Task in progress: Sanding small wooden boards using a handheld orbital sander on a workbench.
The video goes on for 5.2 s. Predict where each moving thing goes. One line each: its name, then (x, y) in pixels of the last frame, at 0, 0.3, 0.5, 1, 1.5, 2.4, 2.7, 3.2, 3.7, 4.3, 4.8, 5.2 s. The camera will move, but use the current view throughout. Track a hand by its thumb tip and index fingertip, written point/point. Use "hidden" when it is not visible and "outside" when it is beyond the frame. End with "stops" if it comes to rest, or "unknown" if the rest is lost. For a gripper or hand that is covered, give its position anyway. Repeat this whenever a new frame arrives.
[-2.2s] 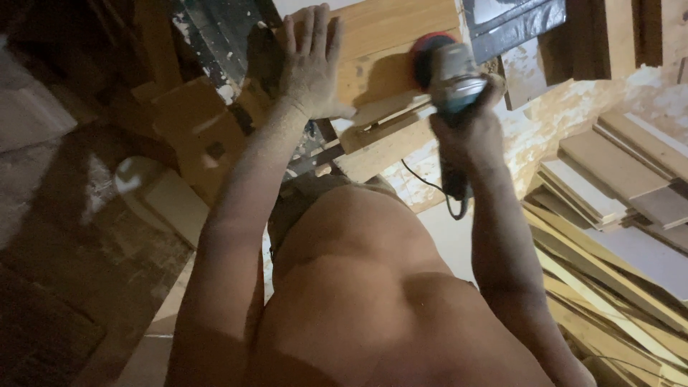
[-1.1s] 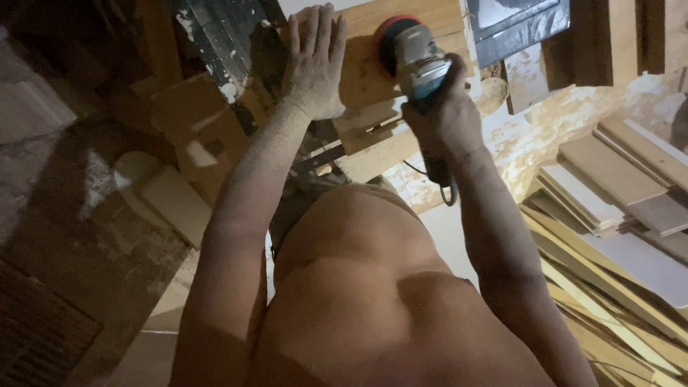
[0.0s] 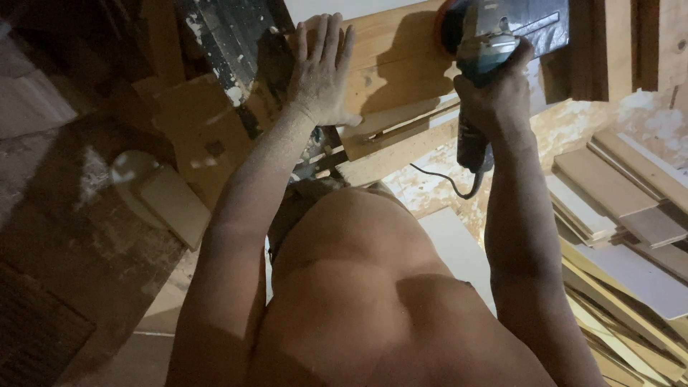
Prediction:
teal corded sander with red disc: (484, 59) (427, 61) (410, 56) (483, 54) (470, 81) (474, 114) (423, 103) (407, 47) (468, 97) (484, 116) (469, 86) (521, 161)
left hand: (357, 121)/(353, 27) (339, 87)/(346, 39) (349, 78)/(354, 37) (357, 121)/(353, 27) (359, 122)/(352, 28) (360, 121)/(353, 28) (344, 109)/(351, 30) (338, 78)/(350, 38) (360, 120)/(350, 27) (364, 116)/(351, 26) (360, 115)/(351, 26) (378, 123)/(372, 19)
right hand: (460, 80)/(509, 50) (409, 84)/(452, 44) (399, 85)/(435, 37) (457, 73)/(507, 44) (450, 100)/(492, 67) (453, 132)/(500, 105) (410, 128)/(442, 87) (396, 75)/(432, 30) (446, 116)/(492, 86) (460, 134)/(489, 133) (448, 108)/(494, 72) (508, 164)/(542, 158)

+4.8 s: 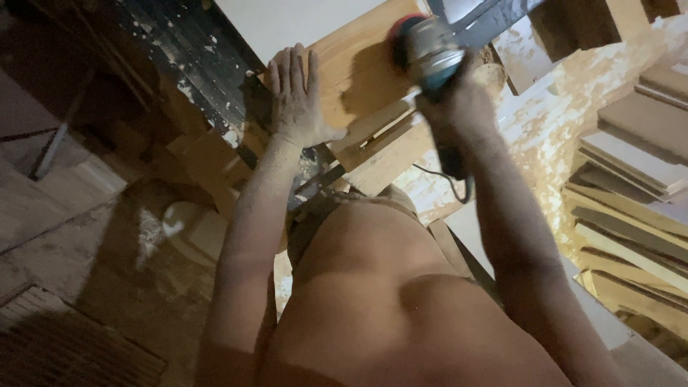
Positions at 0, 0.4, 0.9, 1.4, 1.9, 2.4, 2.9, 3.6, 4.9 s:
teal corded sander with red disc: (439, 73) (520, 132) (525, 196) (518, 198) (504, 212) (446, 146) (397, 130) (425, 104) (407, 70)
small knotty pine board: (344, 52) (344, 52) (309, 5) (346, 56) (343, 85) (357, 110) stops
small knotty pine board: (363, 90) (363, 90) (360, 5) (390, 37) (364, 45) (336, 69) stops
left hand: (346, 127)/(312, 51) (364, 131)/(330, 38) (387, 37)/(306, 8) outside (318, 104)/(359, 16) (359, 146)/(317, 63) (322, 139)/(309, 73) (339, 146)/(308, 72) (326, 138)/(308, 70)
right hand: (423, 100)/(460, 52) (505, 138)/(544, 123) (511, 199)/(540, 197) (505, 205)/(534, 200) (486, 219)/(519, 212) (434, 169)/(468, 127) (391, 156)/(414, 108) (412, 129)/(445, 84) (392, 96)/(424, 51)

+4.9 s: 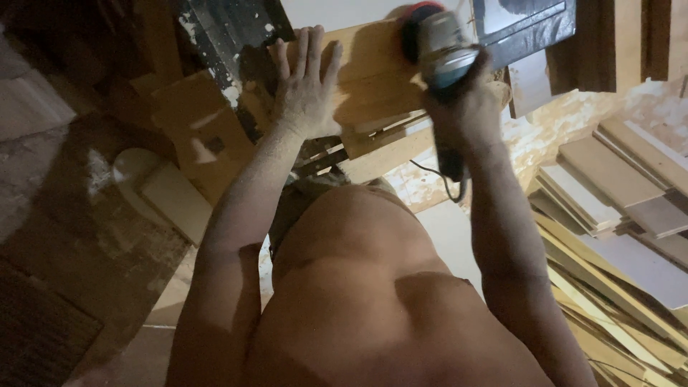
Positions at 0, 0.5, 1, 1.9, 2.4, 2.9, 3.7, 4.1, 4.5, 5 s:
teal corded sander with red disc: (447, 70) (442, 52) (419, 110) (480, 119) (460, 135) (500, 188) (474, 207) (472, 210) (471, 218) (464, 217)
small knotty pine board: (371, 95) (371, 95) (371, 95) (371, 95) (371, 95) (371, 95) (375, 58) (372, 39) outside outside
small knotty pine board: (363, 49) (363, 49) (363, 49) (363, 49) (363, 49) (363, 49) (374, 24) (368, 6) outside hidden
left hand: (337, 118)/(340, 39) (329, 115)/(339, 41) (342, 128)/(338, 39) (351, 128)/(336, 40) (354, 128)/(337, 41) (364, 133)/(366, 31) (347, 75)/(353, 21) (355, 87)/(345, 8) (329, 22)/outside outside
right hand: (424, 92)/(469, 54) (417, 77)/(462, 34) (408, 134)/(444, 93) (457, 139)/(502, 111) (441, 157)/(483, 126) (485, 194)/(519, 183) (455, 211)/(493, 203) (454, 212)/(491, 205) (455, 220)/(490, 216) (451, 222)/(483, 218)

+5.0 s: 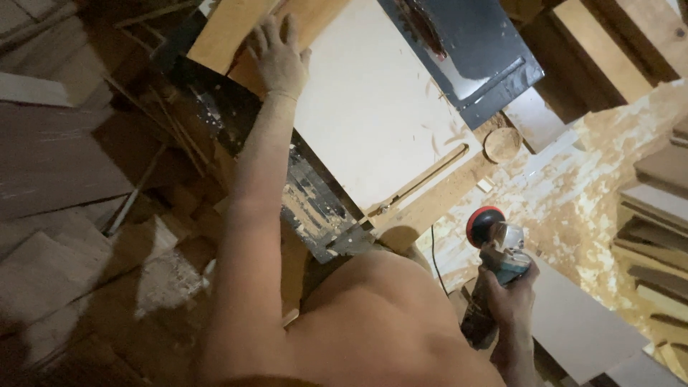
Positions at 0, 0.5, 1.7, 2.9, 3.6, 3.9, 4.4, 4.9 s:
teal corded sander with red disc: (501, 263) (560, 288) (657, 274) (673, 233) (614, 250) (591, 262) (500, 190) (438, 161)
smooth orange wooden board: hidden hidden (563, 69) (407, 130) (385, 125) (374, 113) (374, 123) (374, 123)
left hand: (308, 49)/(289, 15) (380, 83)/(363, 48) (554, 40)/(529, 21) (368, 166)/(354, 166) (374, 161)/(353, 131) (373, 149)/(350, 111) (374, 194)/(346, 139) (373, 192)/(348, 137)
right hand: (486, 271)/(524, 260) (548, 288)/(551, 280) (671, 275)/(645, 264) outside/(670, 214) (633, 258)/(601, 234) (596, 274)/(577, 250) (483, 209)/(515, 174) (426, 183)/(451, 148)

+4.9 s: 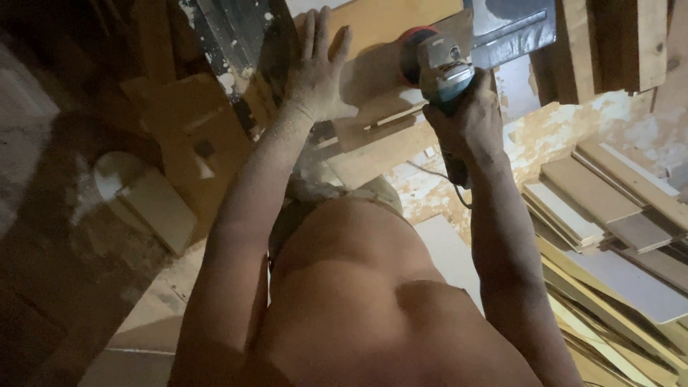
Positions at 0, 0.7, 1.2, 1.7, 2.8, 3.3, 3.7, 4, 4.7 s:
teal corded sander with red disc: (449, 86) (467, 66) (467, 68) (490, 63) (463, 50) (452, 75) (475, 88) (495, 69) (445, 52)
left hand: (352, 110)/(347, 26) (355, 108)/(346, 27) (354, 110)/(346, 26) (358, 109)/(347, 28) (353, 113)/(336, 17) (358, 108)/(336, 18) (365, 103)/(337, 18) (361, 107)/(337, 20) (347, 103)/(338, 19)
right hand: (427, 108)/(468, 75) (447, 88)/(488, 63) (446, 91)/(489, 63) (468, 83)/(512, 58) (445, 76)/(485, 49) (437, 98)/(477, 67) (457, 110)/(497, 80) (473, 93)/(516, 68) (427, 80)/(471, 47)

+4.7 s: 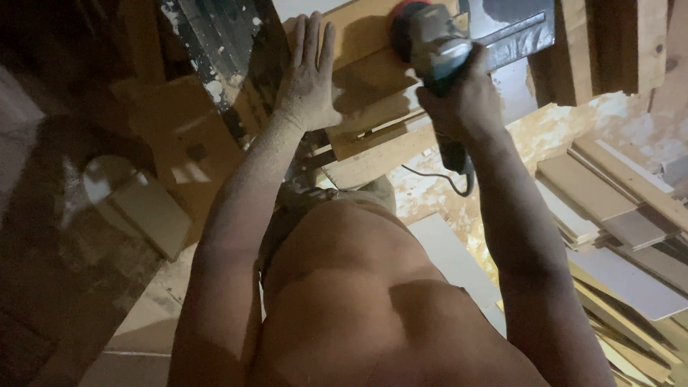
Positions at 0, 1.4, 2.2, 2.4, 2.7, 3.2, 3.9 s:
teal corded sander with red disc: (441, 62) (384, 40) (382, 34) (422, 32) (441, 69) (498, 65) (506, 82)
left hand: (341, 112)/(330, 27) (305, 68)/(331, 32) (327, 51)/(330, 18) (319, 78)/(328, 27) (339, 90)/(331, 29) (362, 110)/(333, 26) (359, 114)/(333, 26)
right hand: (422, 91)/(467, 58) (365, 68)/(411, 35) (383, 63)/(420, 28) (403, 67)/(443, 35) (423, 99)/(461, 64) (469, 87)/(519, 65) (475, 109)/(525, 82)

